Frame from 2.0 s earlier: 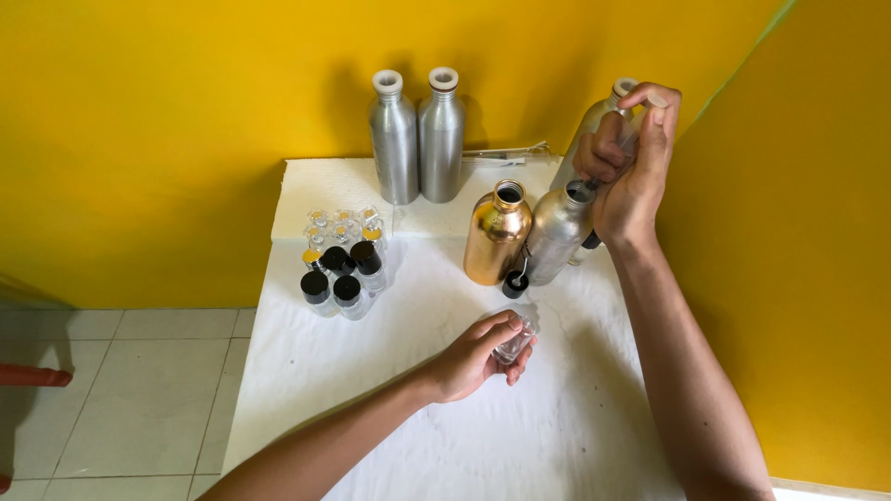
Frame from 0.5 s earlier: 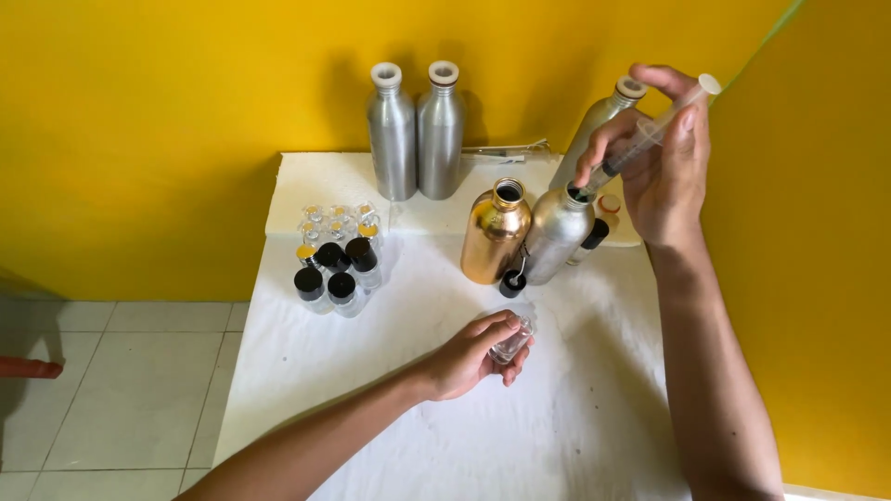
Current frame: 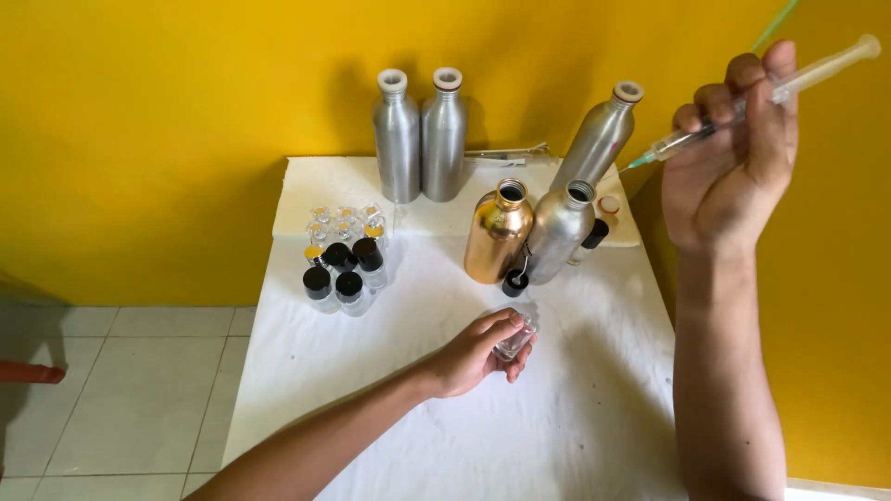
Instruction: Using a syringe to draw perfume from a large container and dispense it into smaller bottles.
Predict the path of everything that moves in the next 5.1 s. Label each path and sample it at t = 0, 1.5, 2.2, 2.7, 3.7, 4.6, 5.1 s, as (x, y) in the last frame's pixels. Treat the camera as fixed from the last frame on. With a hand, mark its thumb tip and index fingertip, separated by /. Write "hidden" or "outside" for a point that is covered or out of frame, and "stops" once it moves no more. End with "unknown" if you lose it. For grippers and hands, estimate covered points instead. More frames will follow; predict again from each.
clear plastic syringe with green needle hub: (752, 103) (590, 266) (597, 270) (574, 272) (579, 275) (558, 276) (552, 273)
left hand: (519, 322)/(529, 341) (514, 324)/(523, 331) (506, 316)/(514, 314) (507, 303)/(525, 340) (505, 300)/(523, 330) (507, 311)/(525, 332) (503, 307)/(527, 325)
right hand: (765, 100)/(776, 55) (656, 251)/(594, 293) (660, 241)/(611, 284) (642, 239)/(592, 291) (628, 241)/(600, 288) (592, 250)/(552, 251) (574, 252)/(553, 212)

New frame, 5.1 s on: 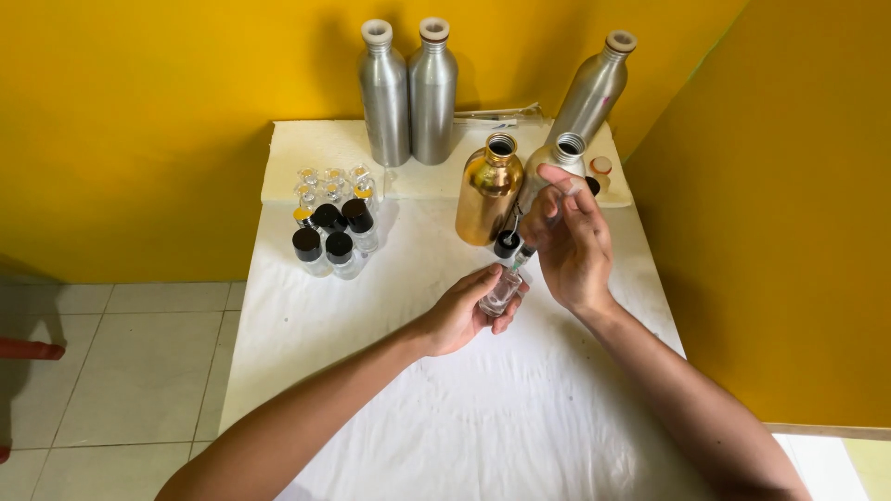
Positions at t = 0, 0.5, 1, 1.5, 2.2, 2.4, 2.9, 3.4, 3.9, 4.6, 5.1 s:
clear plastic syringe with green needle hub: (546, 225) (561, 238) (568, 238) (569, 237) (539, 227) (540, 230) (583, 232) (582, 233) (579, 236) (570, 237) (556, 237)
small clear glass perfume bottle: (501, 292) (513, 314) (514, 318) (515, 317) (504, 306) stops
left hand: (498, 264)/(522, 282) (509, 287)/(529, 310) (512, 294)/(530, 314) (514, 294)/(531, 311) (514, 282)/(523, 299) (512, 275)/(522, 295) (518, 285)/(528, 309) stops
right hand: (568, 203)/(546, 164) (587, 203)/(559, 196) (598, 198)/(570, 190) (608, 195)/(575, 184) (573, 207)/(538, 182) (579, 206)/(525, 221) (647, 188)/(596, 244) (632, 194)/(598, 246) (624, 198)/(595, 245) (607, 201)/(583, 245) (579, 226)/(559, 221)

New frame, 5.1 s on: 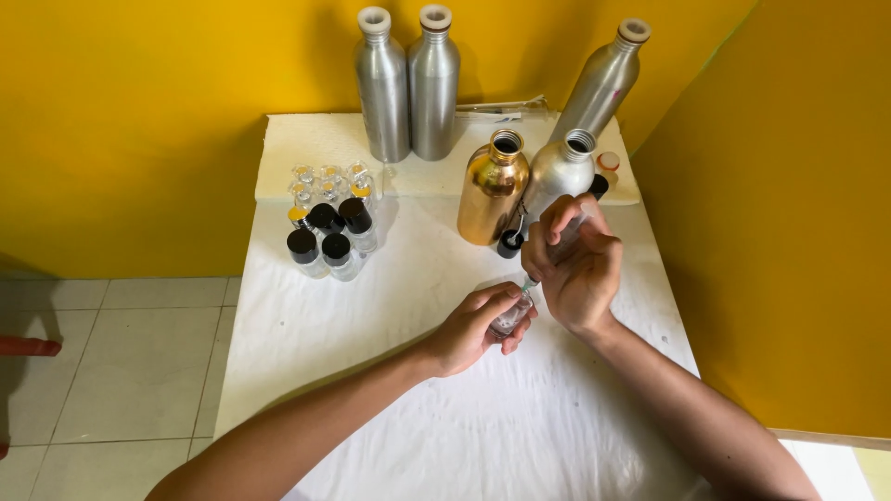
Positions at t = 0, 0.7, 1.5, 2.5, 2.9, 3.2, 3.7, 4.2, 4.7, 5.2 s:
clear plastic syringe with green needle hub: (562, 241) (560, 245) (568, 238) (572, 236) (572, 236) (572, 236) (573, 240) (558, 248) (579, 247) (591, 241)
right hand: (587, 230)/(566, 224) (585, 220)/(562, 219) (595, 210)/(573, 203) (604, 208)/(576, 201) (605, 207)/(577, 201) (608, 206)/(578, 201) (612, 205)/(572, 204) (617, 225)/(550, 263) (651, 207)/(599, 260) (656, 203)/(613, 254)

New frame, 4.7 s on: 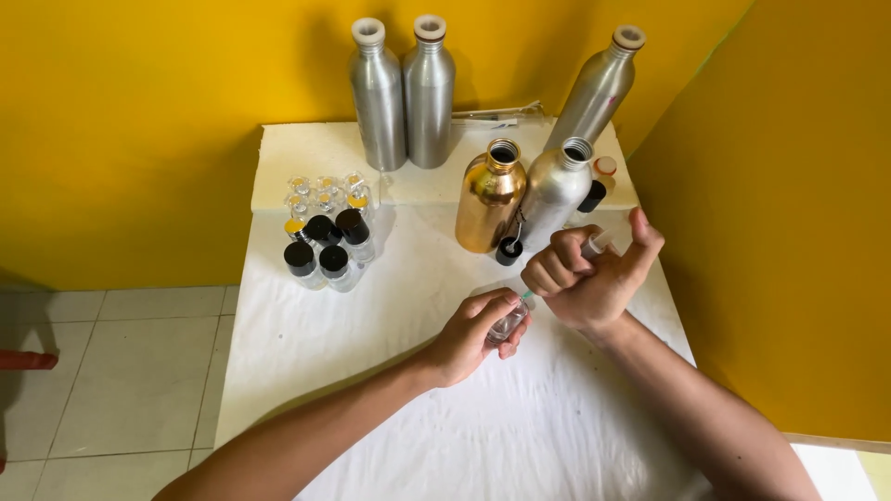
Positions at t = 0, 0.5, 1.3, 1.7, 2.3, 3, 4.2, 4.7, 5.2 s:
clear plastic syringe with green needle hub: (578, 256) (590, 250) (579, 254) (576, 253) (562, 256) (568, 250) (577, 259) (563, 246) (616, 184)
right hand: (650, 216)/(598, 268) (655, 212)/(612, 263) (630, 219)/(598, 263) (625, 221)/(596, 264) (600, 233)/(572, 265) (612, 219)/(570, 261) (638, 224)/(591, 274) (608, 230)/(568, 240) (657, 174)/(640, 171)

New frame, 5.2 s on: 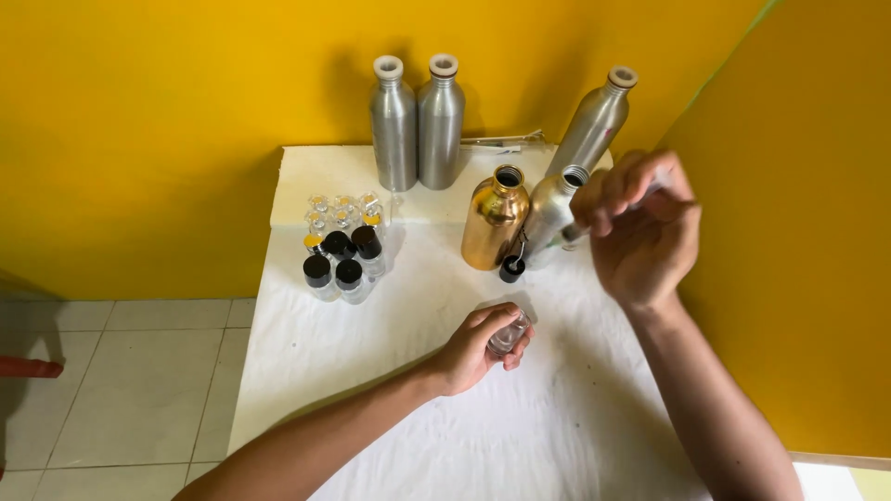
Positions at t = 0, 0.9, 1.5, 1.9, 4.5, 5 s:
clear plastic syringe with green needle hub: (615, 209) (609, 137) (609, 135) (611, 139) stops
right hand: (651, 200)/(637, 197) (634, 116)/(614, 116) (633, 114)/(607, 113) (635, 115)/(610, 120) (642, 124)/(618, 124) (638, 123)/(609, 130)

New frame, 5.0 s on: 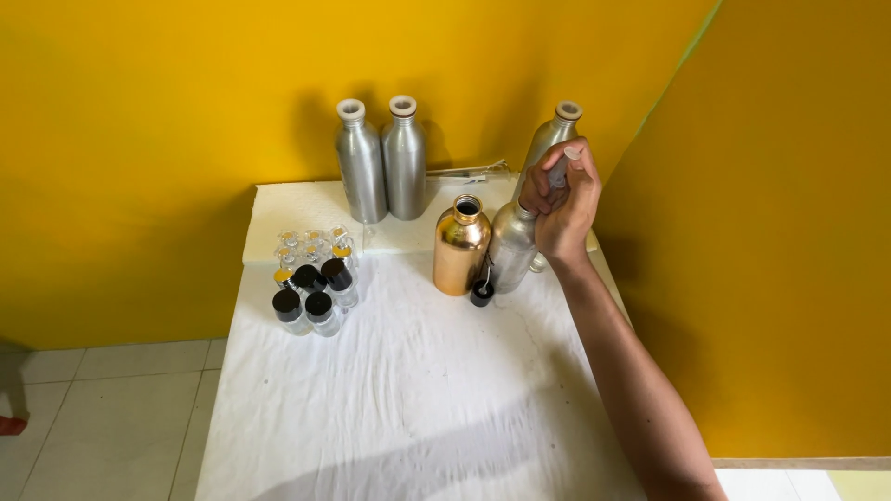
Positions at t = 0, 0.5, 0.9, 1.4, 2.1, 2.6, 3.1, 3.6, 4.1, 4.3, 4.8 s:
clear plastic syringe with green needle hub: (555, 174) (550, 173) (549, 171) (552, 163) (578, 154) (641, 161) (525, 259) (484, 294) (529, 308) (539, 302) (548, 302)
small clear glass perfume bottle: hidden (568, 493) (475, 366) (463, 356) (462, 359) (462, 360) (461, 360) (459, 354) (472, 360) stops
right hand: (573, 157)/(550, 163) (568, 159)/(547, 165) (569, 155)/(544, 156) (571, 141)/(548, 138) (609, 133)/(596, 120) (679, 149)/(672, 115) (574, 210)/(535, 257) (529, 254)/(486, 305) (570, 267)/(541, 314) (582, 266)/(552, 310) (588, 272)/(562, 310)

